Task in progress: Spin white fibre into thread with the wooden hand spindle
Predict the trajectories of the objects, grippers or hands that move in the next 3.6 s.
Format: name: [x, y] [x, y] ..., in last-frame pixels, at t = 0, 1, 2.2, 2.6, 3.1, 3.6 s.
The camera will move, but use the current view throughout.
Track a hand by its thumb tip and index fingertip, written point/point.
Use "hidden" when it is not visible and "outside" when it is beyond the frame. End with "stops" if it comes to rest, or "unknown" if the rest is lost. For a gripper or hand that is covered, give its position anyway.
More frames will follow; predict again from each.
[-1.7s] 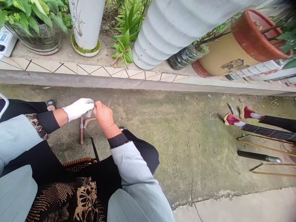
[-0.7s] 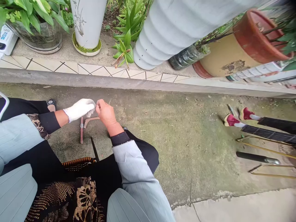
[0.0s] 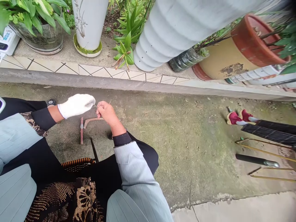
left hand: [90, 105]/[92, 104] [93, 104]/[95, 105] [94, 110]/[92, 111] [94, 109]/[92, 111] [93, 109]/[90, 112] [91, 112]/[89, 113]
right hand: [97, 108]/[97, 108] [98, 105]/[97, 107] [96, 108]/[94, 109] [98, 108]/[95, 109] [95, 110]/[95, 110] [95, 112]/[96, 115]

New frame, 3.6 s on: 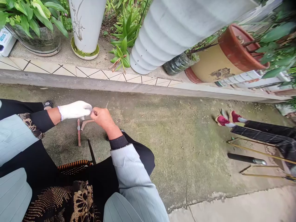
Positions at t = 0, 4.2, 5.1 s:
white work glove: [75, 110] [90, 127] [80, 129]
left hand: [89, 113]/[86, 115] [79, 134]/[80, 130] [81, 124]/[84, 123]
right hand: [93, 113]/[93, 116] [104, 118]/[101, 118] [82, 123]/[81, 127]

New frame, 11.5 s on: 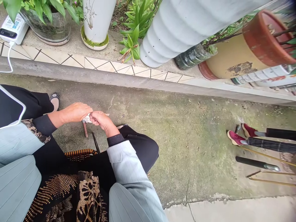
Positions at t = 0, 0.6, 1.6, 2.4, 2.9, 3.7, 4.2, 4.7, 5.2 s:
left hand: [88, 114]/[87, 115] [88, 108]/[90, 109] [88, 100]/[85, 103] [89, 108]/[90, 109] [89, 112]/[90, 113] [90, 116]/[89, 116] stops

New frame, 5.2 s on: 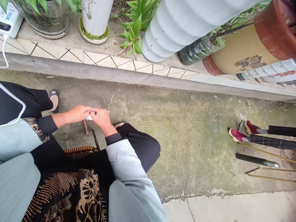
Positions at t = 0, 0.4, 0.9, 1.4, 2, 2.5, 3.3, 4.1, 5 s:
left hand: [89, 111]/[88, 116] [88, 113]/[87, 114] [88, 114]/[87, 114] [89, 113]/[87, 114] [86, 112]/[84, 116] [87, 110]/[88, 112] [89, 108]/[90, 108] [86, 111]/[91, 111] [89, 111]/[90, 112]
right hand: [92, 113]/[92, 116] [93, 113]/[91, 115] [92, 115]/[94, 116] [92, 115]/[94, 115] [92, 114]/[90, 112] [90, 112]/[89, 116] [92, 110]/[89, 110] [92, 112]/[90, 113] [90, 111]/[90, 114]

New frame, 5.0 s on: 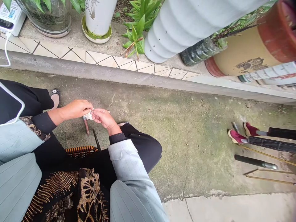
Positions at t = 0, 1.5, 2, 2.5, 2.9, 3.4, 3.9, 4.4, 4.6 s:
left hand: [90, 111]/[91, 112] [90, 115]/[90, 115] [89, 117]/[91, 118] [89, 117]/[89, 118] [91, 117]/[89, 120] [91, 113]/[90, 116] [91, 110]/[91, 112] stops
right hand: [92, 111]/[91, 114] [94, 113]/[93, 114] [93, 117]/[92, 117] [92, 117]/[92, 118] [92, 118]/[92, 118] [93, 116]/[94, 115] stops

